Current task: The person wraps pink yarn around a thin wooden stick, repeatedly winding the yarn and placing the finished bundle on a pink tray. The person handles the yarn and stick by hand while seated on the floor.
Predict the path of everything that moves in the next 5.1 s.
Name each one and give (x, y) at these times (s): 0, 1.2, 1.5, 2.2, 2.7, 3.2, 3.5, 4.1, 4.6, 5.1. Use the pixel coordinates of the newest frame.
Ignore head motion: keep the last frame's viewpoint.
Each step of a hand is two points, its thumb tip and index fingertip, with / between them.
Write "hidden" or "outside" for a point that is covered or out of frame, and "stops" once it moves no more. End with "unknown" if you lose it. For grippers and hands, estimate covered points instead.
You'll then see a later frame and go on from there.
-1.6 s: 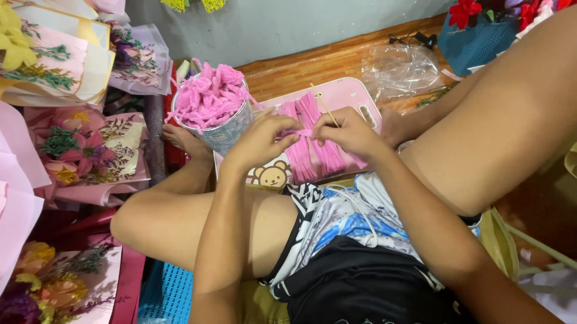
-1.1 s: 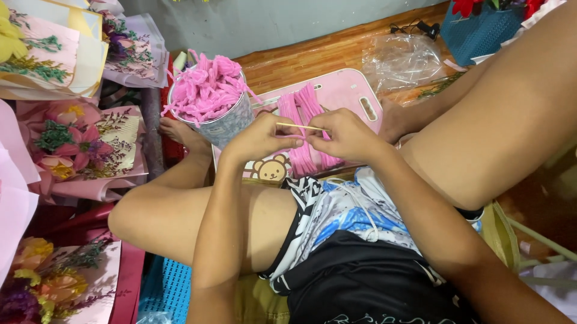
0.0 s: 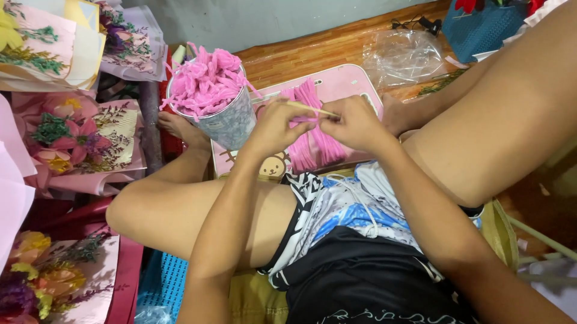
thin wooden stick: (312, 109) (359, 50) (354, 48) (343, 45) (334, 44) (354, 29) (346, 33) (322, 61) (315, 109) (308, 158)
pink fuzzy yarn strand: (307, 120) (322, 90) (285, 82) (277, 79) (282, 81) (307, 103) (305, 101) (306, 80) (319, 99) (320, 111)
left hand: (312, 128)/(316, 122) (304, 107)/(307, 101) (284, 81)/(285, 76) (271, 78)/(271, 73) (275, 80)/(275, 76) (302, 106)/(304, 108) (298, 105)/(299, 104) (299, 90)/(300, 88) (311, 102)/(313, 101) (314, 105)/(316, 105)
right hand: (320, 124)/(323, 126) (349, 79)/(351, 84) (349, 85)/(349, 87) (353, 80)/(343, 77) (352, 74)/(341, 91) (370, 60)/(355, 80) (367, 59)/(360, 73) (341, 83)/(334, 85) (343, 129)/(332, 133) (326, 146)/(332, 154)

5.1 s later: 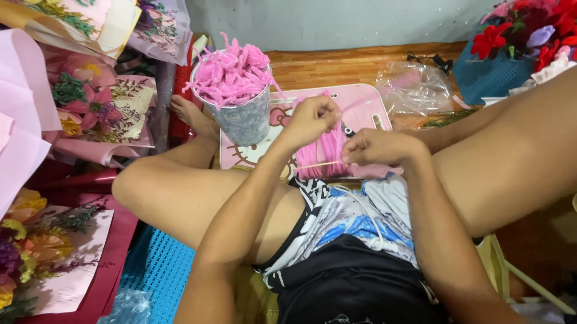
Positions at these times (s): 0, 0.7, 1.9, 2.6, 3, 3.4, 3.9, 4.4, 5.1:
thin wooden stick: (321, 165) hidden (329, 164) (329, 106) (329, 74) (324, 76) (319, 79) (317, 125) (319, 89)
pink fuzzy yarn strand: (343, 121) (349, 126) (363, 139) (362, 141) (320, 91) (344, 143) (322, 87) (322, 119) (330, 99)
left hand: (338, 115)/(340, 115) (343, 124)/(344, 121) (344, 139)/(342, 142) (342, 142)/(339, 142) (325, 94)/(327, 98) (339, 142)/(339, 142) (318, 88)/(320, 89) (322, 117)/(325, 121) (324, 92)/(316, 91)
right hand: (341, 157)/(345, 165) (366, 144)/(351, 152) (356, 162)/(366, 169) (361, 154)/(364, 158) (351, 101)/(342, 110) (348, 150)/(352, 161) (338, 108)/(331, 116) (335, 132)/(335, 144) (341, 111)/(338, 115)

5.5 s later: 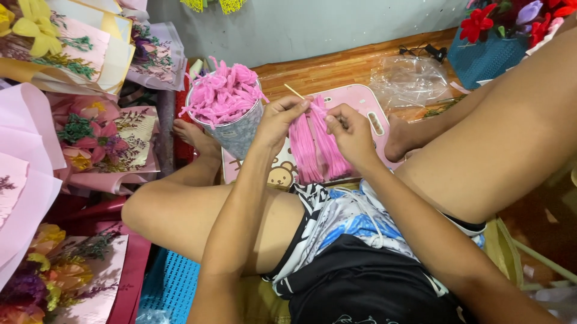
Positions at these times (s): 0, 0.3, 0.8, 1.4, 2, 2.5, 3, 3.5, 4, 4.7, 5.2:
thin wooden stick: (303, 98) (306, 110) (310, 118) (301, 103) (308, 106) (302, 100) (305, 99) (311, 101) (322, 109) (347, 76) (327, 82)
pink fuzzy yarn strand: (316, 108) (321, 121) (328, 129) (320, 112) (328, 118) (323, 112) (294, 97) (289, 97) (298, 106) (260, 119) (298, 102)
left hand: (310, 100)/(310, 99) (316, 113)/(315, 117) (329, 130)/(329, 128) (317, 105)/(319, 113) (327, 112)/(327, 117) (321, 109)/(323, 113) (299, 99)/(298, 101) (280, 91)/(279, 87) (292, 112)/(293, 103) (256, 100)/(259, 99) (279, 92)/(284, 93)
right hand: (328, 116)/(324, 117) (329, 124)/(327, 128) (331, 127)/(330, 131) (329, 116)/(325, 112) (334, 120)/(334, 117) (330, 118)/(330, 102) (331, 114)/(330, 101) (337, 111)/(334, 106) (348, 113)/(347, 109) (381, 95)/(377, 85) (351, 115)/(346, 99)

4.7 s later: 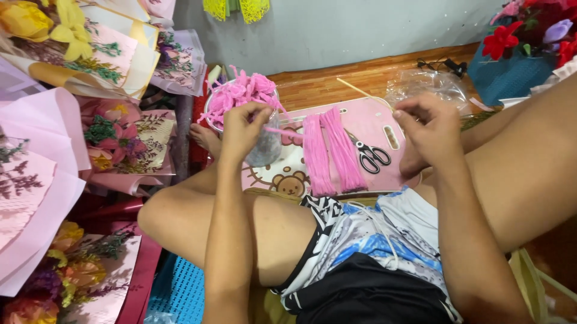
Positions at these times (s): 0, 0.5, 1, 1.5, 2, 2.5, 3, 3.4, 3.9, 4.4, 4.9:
thin wooden stick: (364, 93) (344, 98) (349, 94) (382, 80) (389, 79) (366, 124) (343, 168) (325, 204) (328, 178) hidden hidden
pink fuzzy yarn strand: (275, 131) (314, 116) (333, 126) (349, 126) (350, 133) (335, 125) (336, 129) (338, 144) (337, 138) (337, 131) (338, 131)
left hand: (272, 112)/(275, 111) (296, 106)/(301, 106) (313, 113)/(316, 112) (325, 131)/(325, 124) (329, 146)/(325, 145) (316, 124)/(317, 128) (323, 122)/(325, 126) (330, 131)/(331, 134) (327, 134)/(328, 136) (331, 127)/(332, 131) (333, 125)/(336, 127)
right hand: (398, 114)/(395, 104) (366, 131)/(362, 115) (371, 120)/(366, 119) (390, 110)/(388, 111) (391, 113)/(390, 111) (377, 123)/(373, 121) (353, 131)/(355, 135) (348, 193)/(347, 196) (363, 147)/(355, 148) (351, 153)/(346, 154) (355, 150)/(349, 151)

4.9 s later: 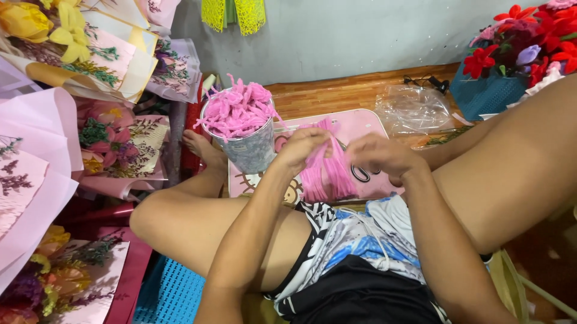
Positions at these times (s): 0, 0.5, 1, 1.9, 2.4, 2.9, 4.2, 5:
thin wooden stick: hidden hidden (333, 97) (327, 106) (316, 196) (322, 110) (315, 111) (323, 109)
pink fuzzy yarn strand: (334, 140) (325, 124) (328, 114) (325, 117) (337, 188) (329, 118) (319, 119) (327, 119)
left hand: (329, 133)/(331, 135) (319, 123)/(324, 128) (321, 115)/(326, 116) (320, 118)/(327, 123) (333, 181)/(336, 184) (318, 116)/(323, 117) (313, 118)/(319, 120) (325, 121)/(332, 115)
right hand: (350, 158)/(345, 159) (354, 132)/(349, 136) (359, 126)/(351, 129) (348, 132)/(341, 134) (348, 188)/(346, 196) (345, 136)/(338, 138) (336, 139)/(334, 139) (343, 140)/(340, 150)

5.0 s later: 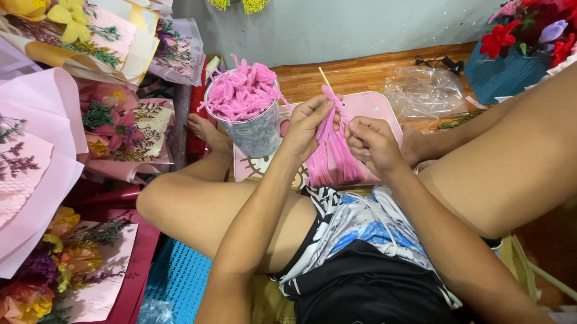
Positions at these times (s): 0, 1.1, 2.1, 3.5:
pink fuzzy yarn strand: (334, 101) (336, 102) (343, 116) (345, 114)
left hand: (332, 103)/(340, 97) (329, 100)/(326, 96) (344, 120)/(345, 120) (346, 115)/(346, 120)
right hand: (351, 123)/(347, 134) (347, 124)/(345, 124) (353, 119)/(351, 128) (356, 121)/(356, 122)

